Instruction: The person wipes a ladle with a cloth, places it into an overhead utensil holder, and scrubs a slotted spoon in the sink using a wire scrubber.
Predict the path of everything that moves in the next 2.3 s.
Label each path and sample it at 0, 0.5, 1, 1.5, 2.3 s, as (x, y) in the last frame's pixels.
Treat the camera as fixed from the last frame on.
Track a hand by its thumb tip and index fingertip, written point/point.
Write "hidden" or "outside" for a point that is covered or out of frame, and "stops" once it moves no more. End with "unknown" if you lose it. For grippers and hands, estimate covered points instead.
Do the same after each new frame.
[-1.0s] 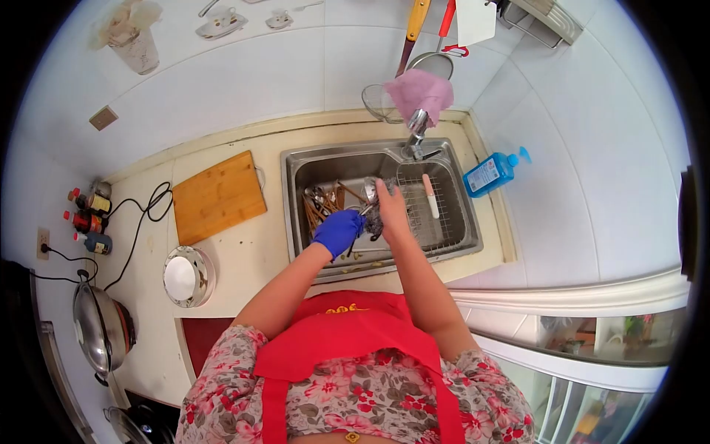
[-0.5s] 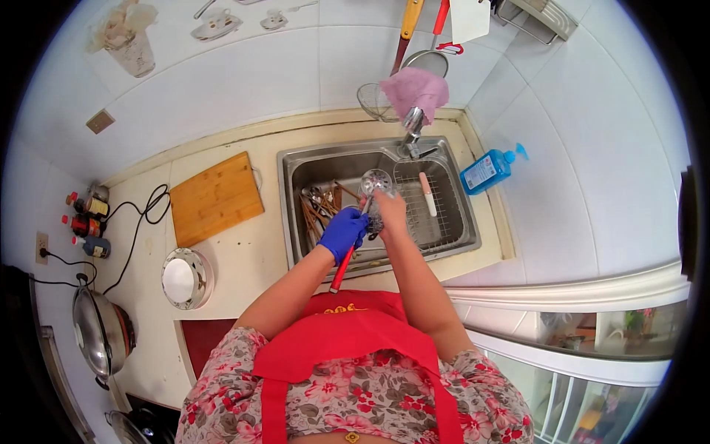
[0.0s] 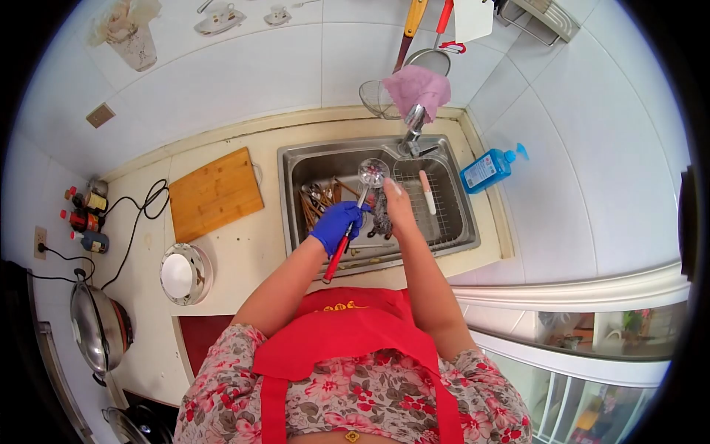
slotted spoon with red handle: (354, 218) (360, 208) (336, 182) (342, 181) (368, 187)
gray wire scrubber: (382, 214) (392, 205) (344, 205) (375, 215) (426, 201)
left hand: (361, 210)/(368, 212) (360, 216)/(372, 223) (344, 183)/(351, 181) (342, 175)/(348, 169) (371, 182)/(376, 182)
right hand: (385, 180)/(377, 184) (397, 179)/(393, 182) (350, 216)/(352, 195) (375, 202)/(371, 205) (427, 202)/(430, 192)

